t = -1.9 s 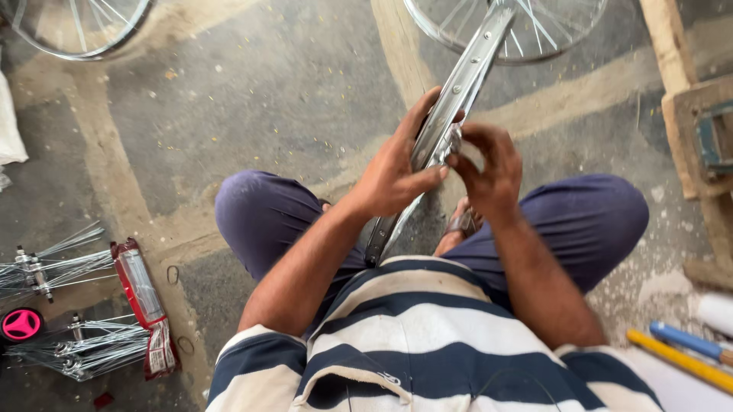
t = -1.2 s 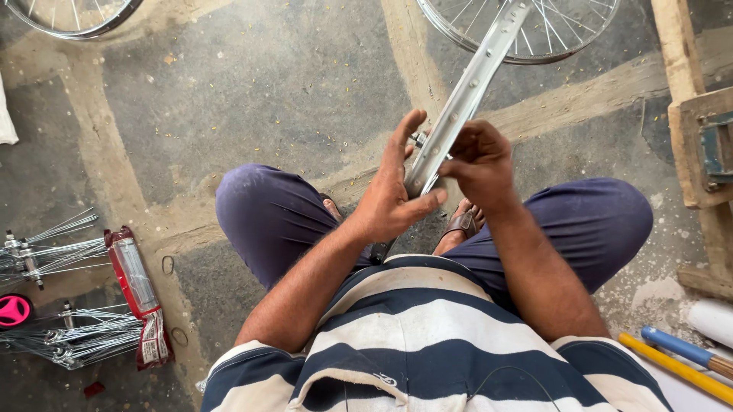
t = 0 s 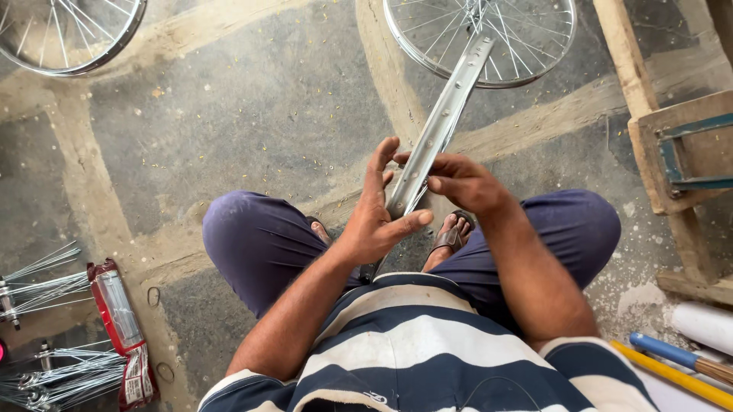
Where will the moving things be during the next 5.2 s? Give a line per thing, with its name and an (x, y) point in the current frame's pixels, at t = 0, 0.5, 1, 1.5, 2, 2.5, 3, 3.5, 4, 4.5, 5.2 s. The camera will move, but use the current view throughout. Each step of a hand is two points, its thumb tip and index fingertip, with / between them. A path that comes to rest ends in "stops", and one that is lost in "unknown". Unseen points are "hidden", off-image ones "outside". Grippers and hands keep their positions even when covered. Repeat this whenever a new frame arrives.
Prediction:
silver spoked bicycle wheel: (433, 149) (435, 155) (439, 147) (433, 160) (447, 156) (449, 155) (450, 150) (424, 135) (387, 136) (398, 139) (419, 156)
small metal spoke key: hidden hidden hidden hidden hidden hidden (444, 177) (483, 116) (542, 134) (500, 140) (440, 175)
left hand: (429, 218)/(388, 139) (434, 223)/(396, 142) (434, 220)/(396, 140) (450, 194)/(420, 111) (427, 216)/(419, 147) (438, 221)/(409, 144) (437, 217)/(408, 141) (419, 149)/(396, 130) (359, 112)/(320, 70) (382, 178)/(375, 140) (404, 179)/(402, 138)
right hand: (426, 192)/(413, 164) (440, 186)/(433, 165) (432, 186)/(412, 164) (437, 190)/(434, 176) (443, 171)/(441, 161) (435, 192)/(421, 153) (424, 180)/(432, 152) (487, 129)/(493, 120) (547, 147)/(551, 140) (510, 155)/(513, 143) (447, 183)/(443, 173)

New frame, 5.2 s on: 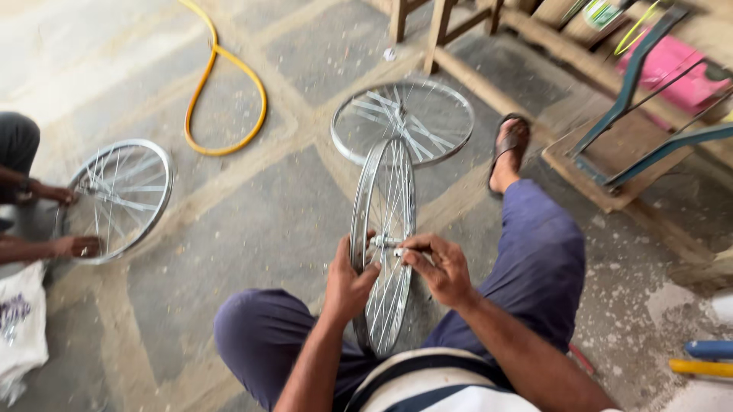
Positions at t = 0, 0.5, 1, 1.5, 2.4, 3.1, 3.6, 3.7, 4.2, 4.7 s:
silver spoked bicycle wheel: (384, 243) (384, 251) (386, 252) (383, 232) (383, 249) (379, 256) (383, 259) (386, 254) (383, 260) (385, 260)
small metal spoke key: (401, 252) (381, 261) (388, 268) (399, 263) hidden (378, 277) (382, 278) (382, 278) (386, 279) hidden
left hand: (377, 263)/(368, 233) (385, 298)/(364, 252) (381, 293)/(363, 251) (391, 300)/(365, 250) (380, 259)/(353, 221) (388, 197)/(374, 166) (390, 194)/(380, 174) (392, 192)/(391, 187) (392, 194)/(377, 167) (393, 199)/(380, 173)
right hand: (407, 257)/(404, 250) (389, 267)/(386, 260) (397, 269)/(393, 260) (407, 269)/(406, 260) (381, 277)/(372, 257) (384, 282)/(365, 270) (372, 295)/(360, 285) (355, 285)/(354, 273) (369, 297)/(364, 272) (370, 302)/(368, 288)

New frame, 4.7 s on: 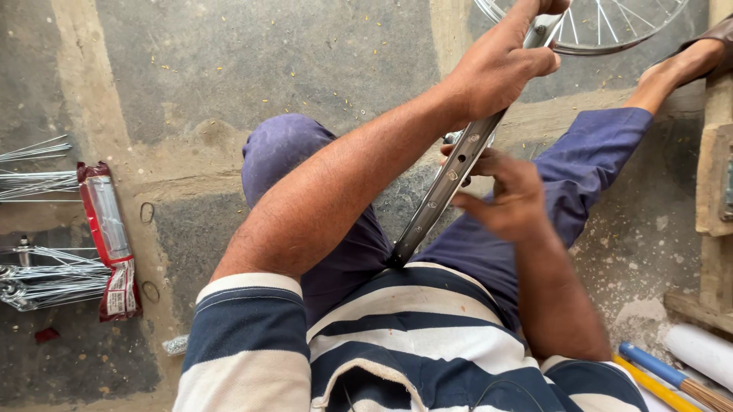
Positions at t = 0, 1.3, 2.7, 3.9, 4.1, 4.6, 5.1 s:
silver spoked bicycle wheel: (475, 137) (484, 139) (478, 137) (479, 140) (488, 132) (492, 132) (484, 138)
left hand: (552, 59)/outside (562, 69)/outside (570, 44)/(547, 50) (568, 48)/(541, 51) (570, 48)/(538, 61) (569, 50)/(546, 54) (560, 54)/(532, 66)
right hand: (451, 192)/(458, 174) (463, 191)/(446, 161) (452, 174)/(473, 175) (427, 177)/(435, 163) (470, 197)/(456, 167) (475, 191)/(474, 169) (470, 200)/(445, 178)

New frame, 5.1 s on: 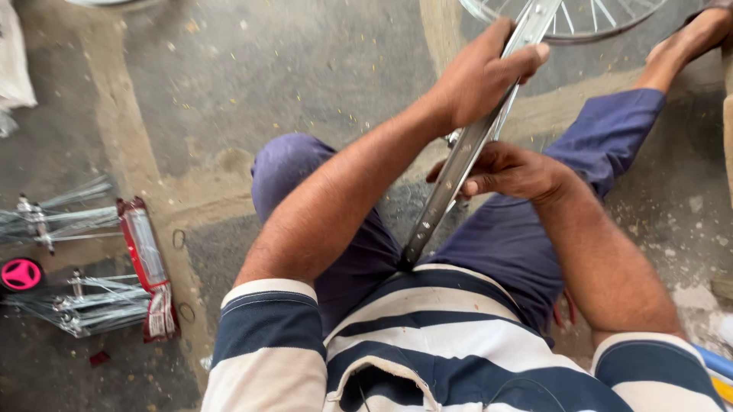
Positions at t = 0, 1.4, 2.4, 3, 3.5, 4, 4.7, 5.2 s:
silver spoked bicycle wheel: (478, 137) (469, 142) (470, 142) (472, 138) (471, 136) (468, 137) (474, 124) (463, 123)
small metal spoke key: hidden hidden (464, 181) (468, 172) (471, 165) (472, 173) (467, 162) (457, 165)
left hand: (540, 50)/(517, 64) (539, 45)/(532, 27) (544, 55)/(535, 22) (532, 67)/outside (532, 65)/outside (524, 68)/outside (517, 66)/outside (513, 65)/outside
right hand: (467, 197)/(442, 178) (418, 172)/(428, 159) (444, 207)/(426, 179) (459, 180)/(478, 157) (467, 172)/(469, 149) (445, 169)/(464, 152) (438, 160)/(450, 136) (425, 178)/(438, 152)

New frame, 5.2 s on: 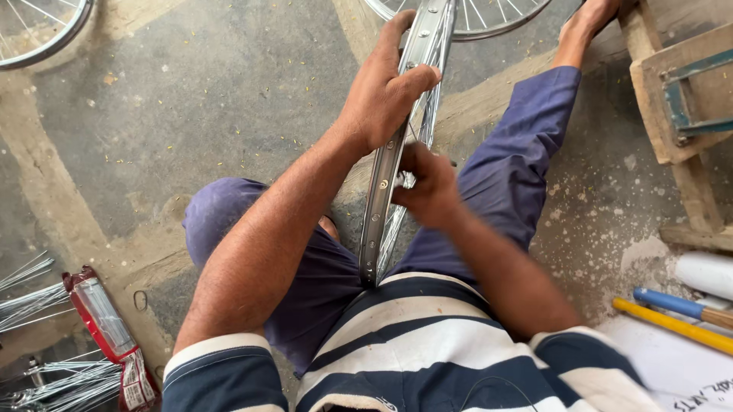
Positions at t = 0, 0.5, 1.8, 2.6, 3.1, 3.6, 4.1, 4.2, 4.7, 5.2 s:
silver spoked bicycle wheel: (401, 140) (407, 148) (411, 151) (416, 153) (413, 153) (411, 151) (408, 148) (406, 153) (408, 147) (407, 144)
small metal spoke key: (405, 180) (414, 181) (413, 183) hidden hidden hidden hidden (416, 201) (411, 193) (406, 185)
left hand: (433, 79)/(409, 15) (436, 76)/(414, 10) (452, 64)/(436, 41) (453, 70)/(438, 44) (454, 69)/(436, 54) (451, 75)/(432, 33) (451, 73)/(446, 67) (451, 65)/(447, 58) (448, 56)/(436, 30) (439, 64)/(422, 5)
right hand: (378, 199)/(385, 171) (386, 179)/(388, 157) (377, 199)/(374, 169) (422, 195)/(390, 167) (386, 199)/(377, 180) (404, 199)/(384, 176) (410, 182)/(400, 169) (404, 214)/(401, 197) (404, 174)/(389, 164) (389, 200)/(387, 155)

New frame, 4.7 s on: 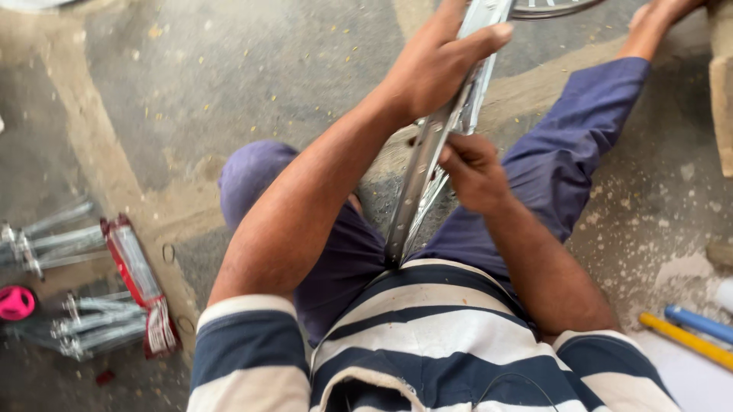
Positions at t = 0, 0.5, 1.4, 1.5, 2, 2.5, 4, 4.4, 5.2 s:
small metal spoke key: (441, 177) (438, 168) (444, 172) (445, 173) (449, 176) (447, 177) (445, 179) (445, 172) (445, 160)
left hand: (501, 31)/(489, 2) (491, 38)/outside (503, 39)/outside (501, 37)/outside (500, 40)/outside (502, 44)/outside (497, 51)/outside (497, 48)/outside (496, 47)/outside
right hand: (435, 156)/(420, 144) (417, 182)/(421, 134) (400, 179)/(397, 159) (426, 193)/(407, 171) (443, 188)/(441, 164) (418, 183)/(416, 160) (427, 183)/(435, 162) (401, 177)/(408, 158) (423, 180)/(427, 153)

